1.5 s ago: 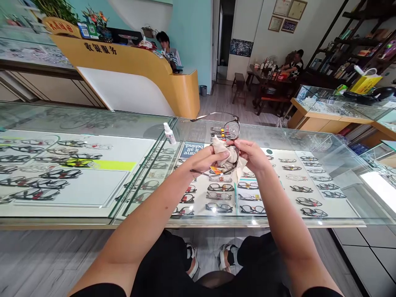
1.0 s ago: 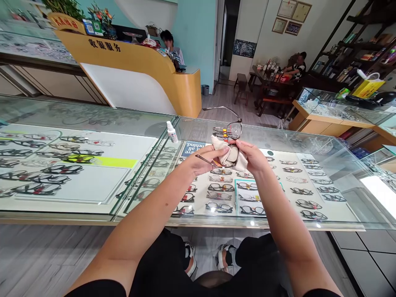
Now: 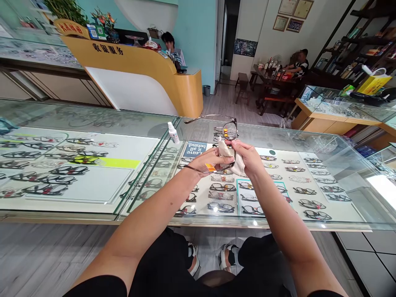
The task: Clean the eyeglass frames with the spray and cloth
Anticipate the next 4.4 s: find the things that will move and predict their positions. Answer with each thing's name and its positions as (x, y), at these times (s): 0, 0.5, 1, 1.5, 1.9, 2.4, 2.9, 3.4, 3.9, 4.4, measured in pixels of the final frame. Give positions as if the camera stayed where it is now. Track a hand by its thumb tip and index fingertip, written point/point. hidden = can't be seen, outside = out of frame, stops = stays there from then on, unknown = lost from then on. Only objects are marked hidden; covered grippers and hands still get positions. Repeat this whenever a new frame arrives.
dark-rimmed eyeglasses with orange tag: (230, 143) (233, 141) (232, 141) (238, 137) (228, 148) (226, 148) (225, 150) (225, 155) stops
cream cleaning cloth: (229, 155) (230, 153) (228, 153) (218, 143) (218, 138) (214, 133) (222, 137) (226, 141) stops
left hand: (237, 161)/(237, 151) (235, 152)/(235, 148) (235, 146)/(235, 149) (222, 138)/(221, 139) (221, 135)/(222, 136) (222, 138)/(207, 136) (225, 138)/(225, 140) (227, 148)/(228, 146) (229, 142)/(221, 147) (230, 149)/(227, 147)
right hand: (231, 142)/(227, 144) (235, 140)/(229, 141) (234, 140)/(229, 143) (242, 136)/(235, 138) (231, 143)/(226, 147) (227, 148)/(222, 151) (225, 148)/(221, 153) (225, 152)/(222, 157) (226, 154)/(223, 159) (225, 155)/(222, 154)

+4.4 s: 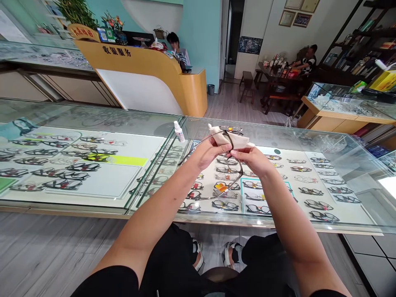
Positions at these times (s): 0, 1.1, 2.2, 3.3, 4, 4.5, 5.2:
dark-rimmed eyeglasses with orange tag: (230, 154) (232, 151) (256, 140) (241, 144) (241, 136) stops
cream cleaning cloth: (228, 139) (229, 137) (220, 137) (234, 155) (234, 146) stops
left hand: (234, 148)/(231, 145) (230, 142)/(229, 140) (212, 129)/(219, 131) (234, 146)/(234, 158) (236, 140)/(240, 148) (240, 154)/(242, 144) (244, 153)/(242, 149)
right hand: (230, 153)/(227, 152) (232, 148)/(230, 151) (256, 142)/(255, 144) unknown

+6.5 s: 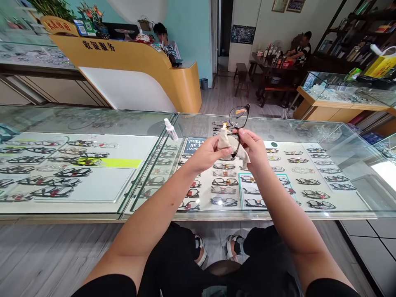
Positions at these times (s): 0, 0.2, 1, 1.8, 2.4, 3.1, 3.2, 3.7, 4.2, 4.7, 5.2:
dark-rimmed eyeglasses with orange tag: (236, 130) (232, 131) (232, 132) (236, 125) (227, 129) (230, 125) (233, 125) (232, 128) stops
cream cleaning cloth: (230, 144) (221, 139) (222, 140) (196, 131) (205, 134) (201, 136) (206, 138) (174, 158) (160, 164) (158, 166) (156, 161)
left hand: (235, 148)/(234, 143) (228, 137)/(230, 138) (225, 133)/(229, 143) (203, 120)/(204, 134) (219, 140)/(215, 114) (207, 123)/(205, 118) (209, 127)/(204, 121) (182, 145)/(179, 145) (173, 145)/(149, 141) (170, 142)/(154, 142) (160, 130)/(155, 130)
right hand: (238, 130)/(232, 134) (233, 135)/(229, 137) (232, 135)/(232, 137) (242, 130)/(237, 131) (242, 133)/(239, 133) (248, 130)/(245, 130) (249, 129)/(246, 129) (246, 132)/(243, 132) (244, 133)/(240, 135) stops

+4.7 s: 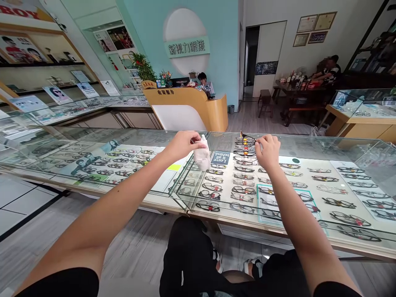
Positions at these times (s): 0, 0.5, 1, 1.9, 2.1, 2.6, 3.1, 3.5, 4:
dark-rimmed eyeglasses with orange tag: (249, 139) (249, 140) (249, 140) (246, 147) (239, 163) (262, 180) hidden hidden hidden
cream cleaning cloth: (202, 154) (202, 150) (191, 158) (188, 176) stops
left hand: (207, 146)/(197, 146) (202, 138)/(199, 138) (198, 141)/(196, 140) (193, 160)/(196, 154) (219, 170)/(225, 155) (226, 172)/(229, 166) unknown
right hand: (257, 143)/(255, 144) (257, 143)/(254, 144) (257, 143)/(255, 144) (250, 147)/(248, 148) (246, 163)/(244, 165) (283, 182)/(273, 173) unknown

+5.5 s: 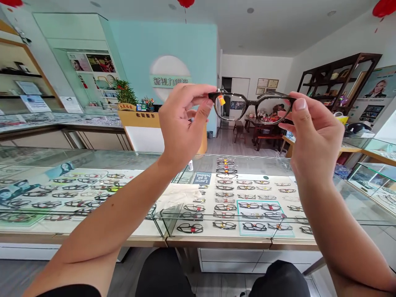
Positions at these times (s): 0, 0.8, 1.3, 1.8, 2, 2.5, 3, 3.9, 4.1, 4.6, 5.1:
dark-rimmed eyeglasses with orange tag: (252, 107) (228, 151) (223, 156) (223, 158) (223, 158) (222, 161) (224, 158) (222, 160) (227, 166) (228, 178) (229, 178)
left hand: (214, 102)/(218, 93) (215, 151)/(214, 150) (213, 156)/(214, 156) (213, 156)/(217, 158) (214, 156)/(216, 158) (221, 160)/(223, 163) (222, 163)/(221, 169) (224, 166)/(222, 169) (224, 174)/(223, 174) (226, 182)/(225, 184) (228, 182)/(226, 184)
right hand: (296, 102)/(289, 96) (241, 152)/(238, 149) (237, 157)/(233, 157) (236, 159)/(232, 161) (236, 161)/(232, 161) (226, 170)/(225, 170) (229, 166)/(229, 165) (233, 164)/(231, 165) (242, 161)/(240, 163) (237, 177)/(240, 178) (237, 178)/(240, 179)

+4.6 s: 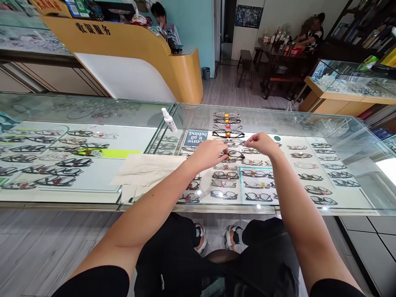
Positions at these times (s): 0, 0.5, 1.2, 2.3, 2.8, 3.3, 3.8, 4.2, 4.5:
translucent gray eyeglasses with white tag: (233, 144) (234, 144) (231, 137) (232, 130) (235, 132) (230, 131) (232, 131) (229, 127) (227, 130)
left hand: (226, 155)/(225, 157) (229, 155)/(227, 157) (229, 144)/(228, 140) (231, 138)/(230, 139) (229, 139)/(227, 141) (231, 139)/(226, 142) (232, 139)/(227, 142) (227, 137)/(221, 141) (223, 137)/(217, 141)
right hand: (243, 146)/(248, 147) (242, 147)/(247, 148) (246, 132)/(246, 134) (247, 129)/(244, 129) (247, 129)/(250, 138) (243, 130)/(245, 135) (243, 133)/(247, 140) (250, 126)/(249, 129) (253, 125)/(252, 128)

